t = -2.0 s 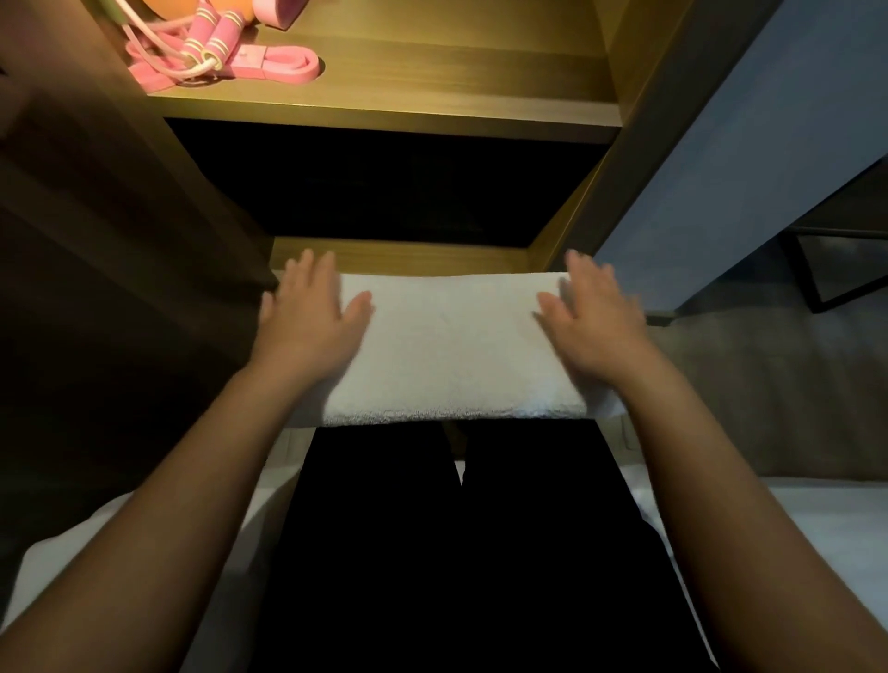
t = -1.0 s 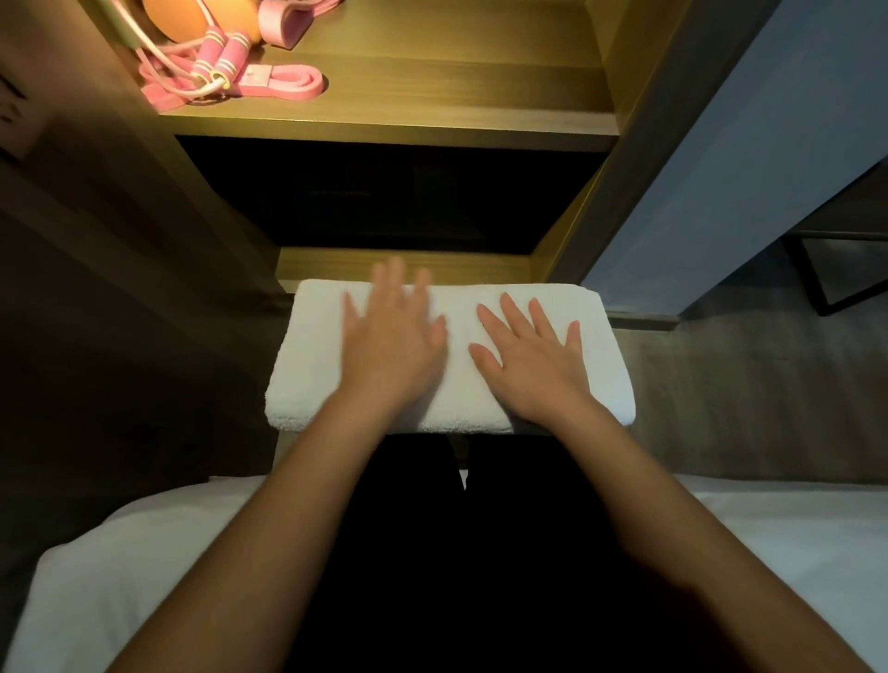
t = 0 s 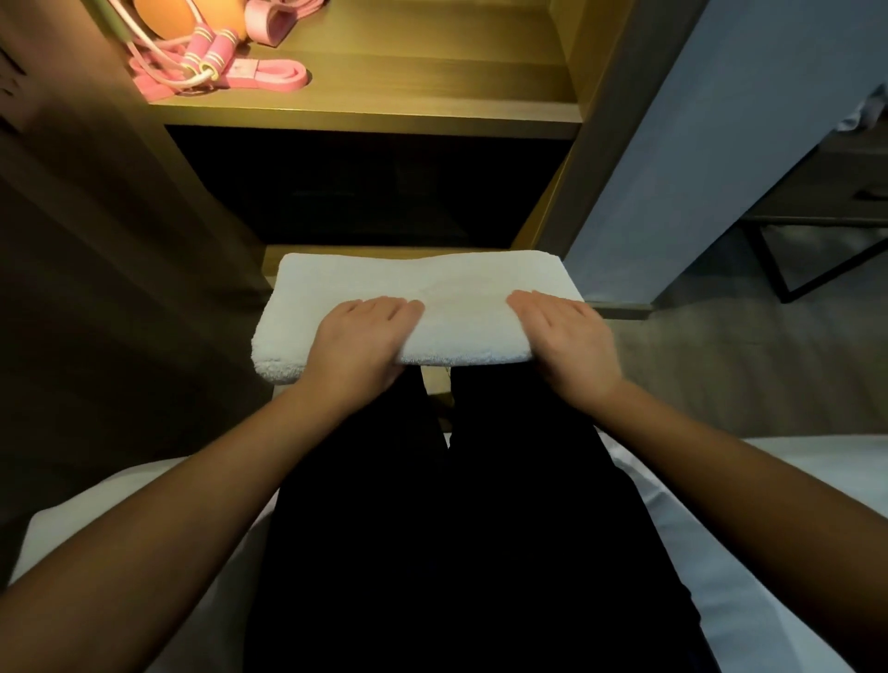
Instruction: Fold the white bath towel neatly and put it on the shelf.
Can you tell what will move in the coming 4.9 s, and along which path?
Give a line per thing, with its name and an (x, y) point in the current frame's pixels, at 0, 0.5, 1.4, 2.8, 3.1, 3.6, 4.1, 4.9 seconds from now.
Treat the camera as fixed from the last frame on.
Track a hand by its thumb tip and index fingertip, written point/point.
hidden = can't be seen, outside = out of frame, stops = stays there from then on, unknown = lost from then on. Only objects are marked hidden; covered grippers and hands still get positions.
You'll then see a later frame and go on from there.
folded white bath towel: (430, 309) (434, 306) (429, 312) (435, 80) (446, 47) (454, 53) (450, 57) (461, 1)
left hand: (405, 370)/(408, 318) (416, 343)/(418, 295) (339, 369)/(324, 318) (305, 69)/(310, 72) (332, 34)/(337, 48) (348, 53)/(334, 24) (399, 114)/(409, 36) (419, 49)/outside
right hand: (519, 348)/(517, 301) (480, 368)/(475, 278) (470, 370)/(467, 317) (567, 86)/(566, 89) (566, 53)/(561, 61) (555, 92)/(560, 103) (519, 109)/(509, 46) (527, 36)/outside

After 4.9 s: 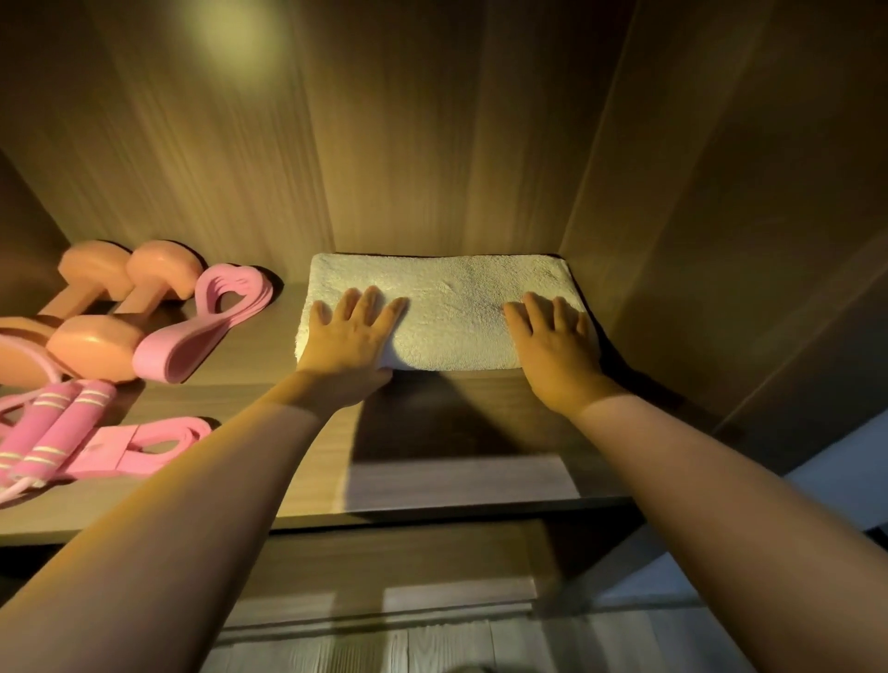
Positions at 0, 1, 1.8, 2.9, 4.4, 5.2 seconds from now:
folded white bath towel: (447, 311) (443, 291) (445, 289) (448, 288) (446, 289) (460, 277)
left hand: (392, 367)/(403, 291) (410, 344)/(425, 272) (426, 330)/(415, 279) (377, 329)/(373, 264) (354, 334)/(357, 273) (415, 632)/(368, 497)
right hand: (539, 346)/(511, 297) (520, 339)/(486, 270) (472, 328)/(478, 274) (438, 329)/(421, 268) (543, 326)/(535, 274) (569, 591)/(579, 462)

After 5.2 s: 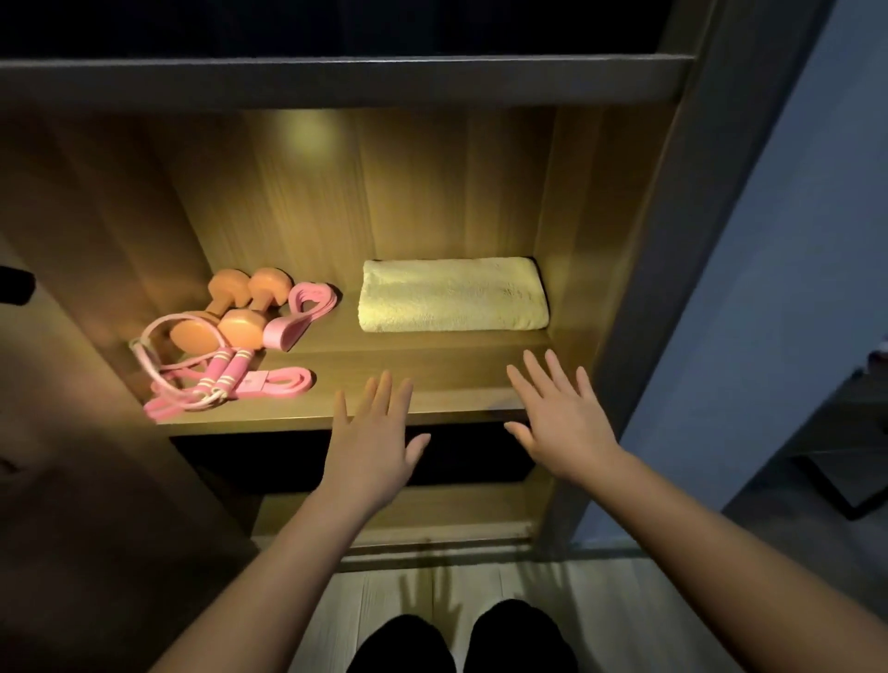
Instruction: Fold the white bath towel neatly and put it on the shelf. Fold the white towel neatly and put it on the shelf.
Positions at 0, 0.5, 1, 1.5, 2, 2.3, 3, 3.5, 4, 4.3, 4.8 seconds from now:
loose white towel: hidden hidden outside outside outside outside outside (871, 250) outside outside outside
left hand: (429, 425)/(406, 371) (444, 395)/(422, 349) (504, 308)/(488, 268) outside/(854, 324) outside outside outside (874, 293)/(813, 284) outside outside outside
right hand: (503, 415)/(510, 358) (479, 395)/(486, 348) (568, 335)/(579, 281) outside outside outside outside (886, 272)/(839, 235) outside outside outside

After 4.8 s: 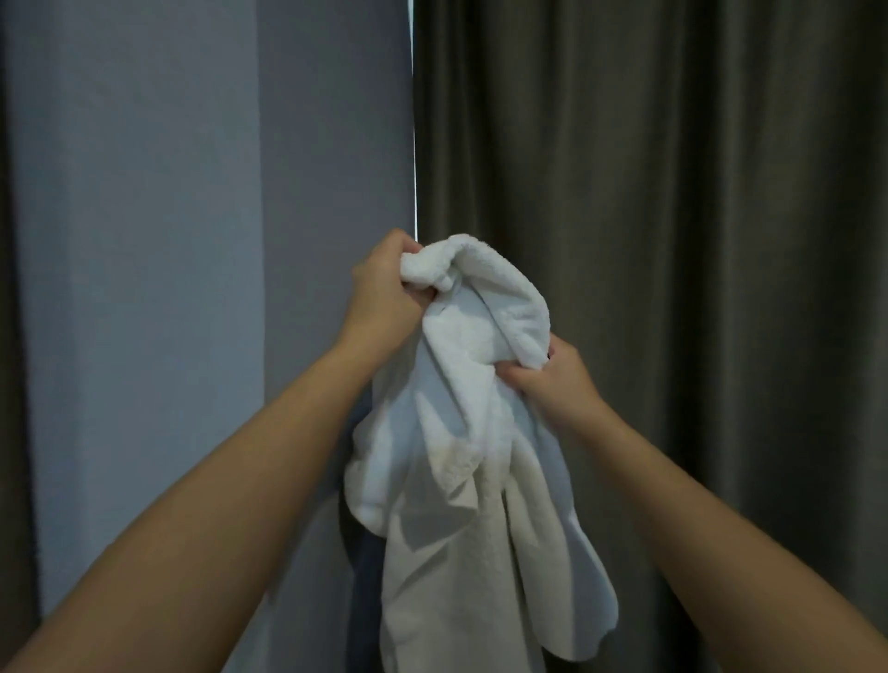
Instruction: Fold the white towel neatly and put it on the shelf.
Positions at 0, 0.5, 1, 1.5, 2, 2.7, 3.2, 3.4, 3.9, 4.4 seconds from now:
loose white towel: (472, 458) (548, 579) outside outside outside outside outside outside outside outside
left hand: (436, 281)/(423, 268) (507, 351)/(460, 328) outside/(238, 638) outside outside outside outside outside outside outside
right hand: (495, 363)/(506, 334) (554, 435)/(549, 396) outside outside outside outside outside outside outside outside

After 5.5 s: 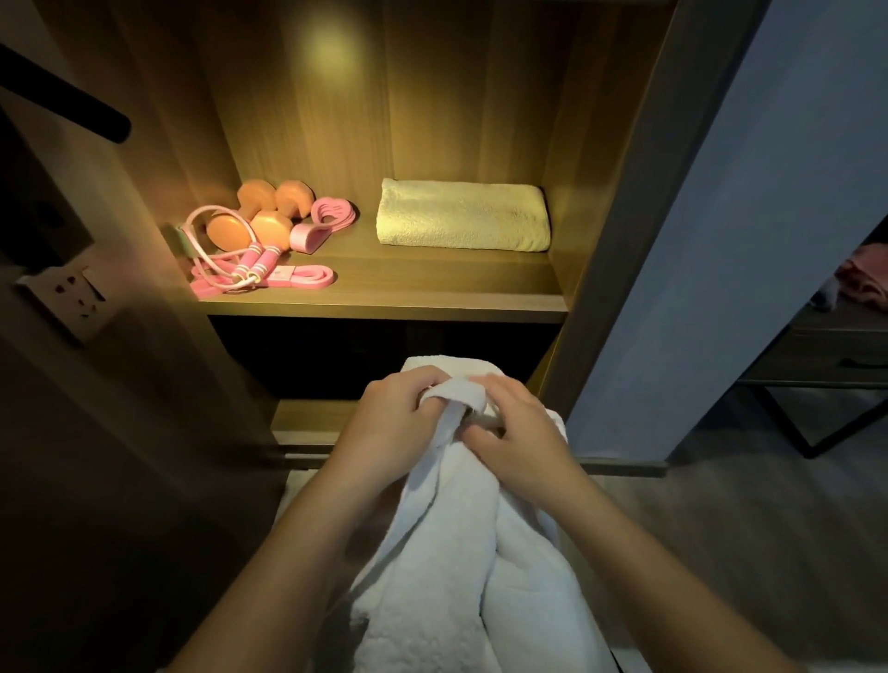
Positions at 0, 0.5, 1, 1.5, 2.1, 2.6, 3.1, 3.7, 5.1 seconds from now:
loose white towel: (465, 534) (451, 523) (456, 519) (446, 492) (446, 557) (470, 593) (486, 544) (479, 551) (451, 513)
left hand: (447, 386)/(465, 391) (382, 350)/(406, 356) (343, 390)/(350, 396) (369, 319)/(377, 340) (414, 506)/(405, 475) (429, 441)/(405, 431) (362, 375)/(340, 394) (425, 379)/(403, 376) (268, 355)/(260, 355)
right hand: (459, 416)/(457, 377) (509, 413)/(519, 425) (535, 360)/(524, 383) (509, 422)/(501, 416) (485, 515)/(496, 514) (469, 487)/(454, 441) (558, 389)/(544, 376) (535, 342)/(516, 341) (506, 344)/(483, 339)

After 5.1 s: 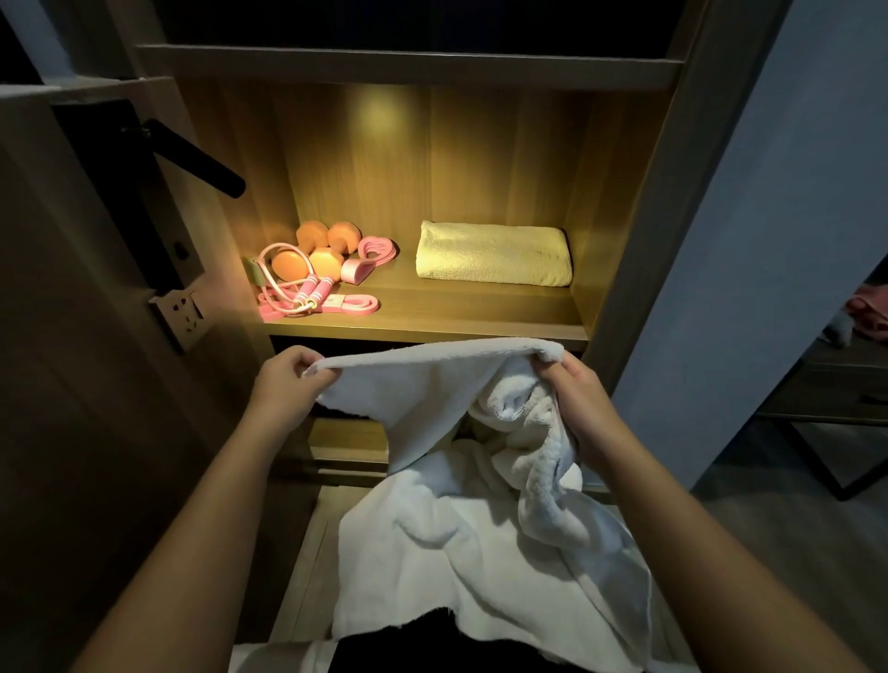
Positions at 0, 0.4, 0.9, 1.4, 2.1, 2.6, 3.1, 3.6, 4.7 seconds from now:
loose white towel: (486, 500) (483, 499) (483, 503) (502, 493) (456, 348) (466, 305) (449, 230) (452, 228) (475, 258)
left hand: (338, 364)/(331, 364) (342, 330)/(356, 346) (401, 362)/(394, 378) (479, 329)/(469, 337) (507, 193)/(494, 163) (459, 71)/(451, 108) outside outside outside/(364, 22)
right hand: (534, 358)/(515, 354) (528, 376)/(513, 372) (515, 436)/(514, 414) (502, 338)/(495, 329) (537, 147)/(516, 155) (551, 166)/(547, 161) (598, 21)/(568, 34) (557, 60)/(545, 63) (550, 171)/(574, 184)

